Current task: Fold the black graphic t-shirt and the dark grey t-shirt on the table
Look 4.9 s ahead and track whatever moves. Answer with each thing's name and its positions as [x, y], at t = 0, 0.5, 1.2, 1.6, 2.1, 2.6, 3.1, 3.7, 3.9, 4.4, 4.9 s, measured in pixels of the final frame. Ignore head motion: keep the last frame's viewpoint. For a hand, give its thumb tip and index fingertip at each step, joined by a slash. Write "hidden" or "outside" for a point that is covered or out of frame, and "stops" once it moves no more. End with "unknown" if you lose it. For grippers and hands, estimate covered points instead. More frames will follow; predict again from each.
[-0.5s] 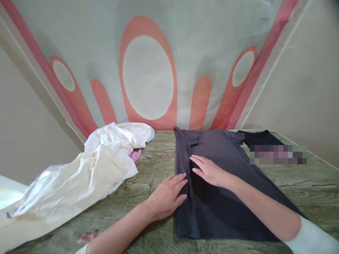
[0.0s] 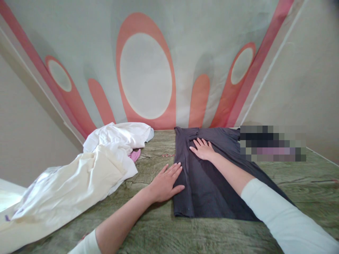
right hand: [191, 147]/[195, 141] [193, 154]/[191, 151] [187, 151]/[188, 147] [190, 151]/[190, 148] [188, 165]/[187, 156] [189, 167]/[188, 159] [188, 169]/[188, 159] [192, 177]/[188, 166] [192, 176]/[189, 166] [189, 183]/[185, 170] [188, 189]/[182, 174]

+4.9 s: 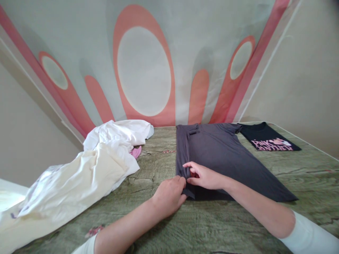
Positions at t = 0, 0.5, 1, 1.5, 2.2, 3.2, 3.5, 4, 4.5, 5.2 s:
left hand: [185, 195]/[184, 190] [187, 198]/[182, 191] [181, 198]/[183, 194] [185, 200]/[185, 197] [188, 179]/[186, 180] [195, 171]/[191, 157] [189, 156]/[190, 152] [190, 151]/[187, 142] stops
right hand: [189, 182]/[183, 169] [192, 189]/[183, 170] [196, 186]/[186, 168] [196, 190]/[191, 182] [196, 179]/[193, 176] [191, 137]/[193, 138] [191, 138]/[192, 135] [192, 141]/[190, 139] [193, 131]/[196, 133] [190, 138]/[192, 139]

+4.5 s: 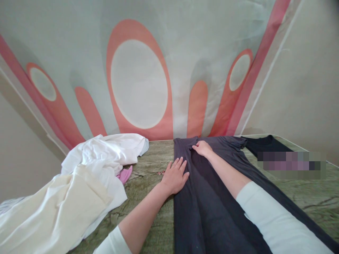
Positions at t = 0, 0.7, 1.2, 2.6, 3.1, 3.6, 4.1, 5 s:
right hand: [193, 146]/[197, 149] [190, 156]/[193, 157] [191, 159]/[192, 161] [199, 180]/[194, 183] [202, 177]/[191, 179] [202, 183]/[194, 189] [201, 185]/[194, 192] [201, 189]/[193, 192]

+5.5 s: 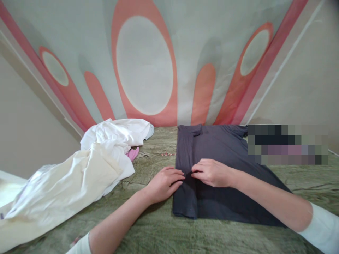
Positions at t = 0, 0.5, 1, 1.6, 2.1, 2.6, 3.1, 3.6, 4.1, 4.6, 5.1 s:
dark grey t-shirt: [224, 170] [230, 173] stops
left hand: [181, 183]/[188, 180] [194, 223]/[199, 213] [192, 222]/[200, 219] [196, 219]/[201, 216] [201, 224]/[204, 214] [187, 202]/[191, 185] [184, 223]/[183, 207] [176, 217]/[180, 214] [175, 218]/[181, 215] [175, 223]/[181, 220] [178, 219]/[184, 213]
right hand: [199, 177]/[194, 178] [197, 181]/[193, 181] [199, 180]/[192, 178] [201, 181]/[192, 175] [199, 181]/[190, 178] [201, 184]/[192, 180] [201, 184]/[195, 183] [202, 184]/[196, 184] [203, 184]/[199, 185] [204, 185]/[199, 187] [200, 157]/[197, 155]

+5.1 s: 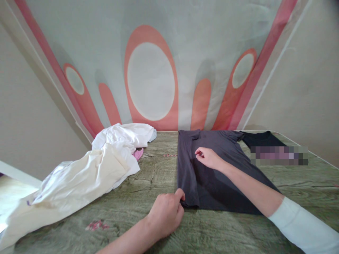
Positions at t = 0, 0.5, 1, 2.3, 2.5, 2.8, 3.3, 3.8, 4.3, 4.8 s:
dark grey t-shirt: [222, 169] [223, 169] [223, 169] [219, 169] [218, 169] [219, 170] [215, 177] [203, 171] [198, 161] [198, 160]
left hand: [178, 206]/[183, 202] [186, 212]/[186, 205] [183, 168]/[187, 167] [196, 174]/[189, 158] [195, 174]/[189, 158] [195, 175]/[189, 158] [189, 187]/[183, 167] [173, 183]/[174, 168] [174, 146]/[168, 141] [175, 147]/[169, 141]
right hand: [198, 157]/[196, 156] [192, 157]/[194, 159] [193, 157]/[194, 159] [183, 153]/[183, 147] [187, 149]/[190, 142] [188, 155]/[188, 147] [183, 162]/[184, 153] [179, 157]/[179, 148] [166, 131]/[168, 131] [173, 130]/[173, 130]

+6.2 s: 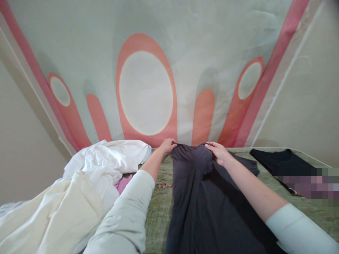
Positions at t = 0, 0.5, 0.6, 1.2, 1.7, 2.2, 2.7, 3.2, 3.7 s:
left hand: [176, 145]/[177, 145] [183, 149]/[182, 145] [182, 149]/[179, 143] [176, 147]/[176, 144] [172, 145]/[172, 141] [175, 147]/[176, 146] [169, 144]/[169, 147] [169, 146]/[168, 150] [173, 158]/[171, 162]
right hand: [205, 146]/[206, 144] [207, 155]/[205, 152] [209, 155]/[206, 152] [207, 156]/[207, 154] [206, 155]/[206, 154] [206, 156]/[205, 152] [203, 157]/[202, 152] stops

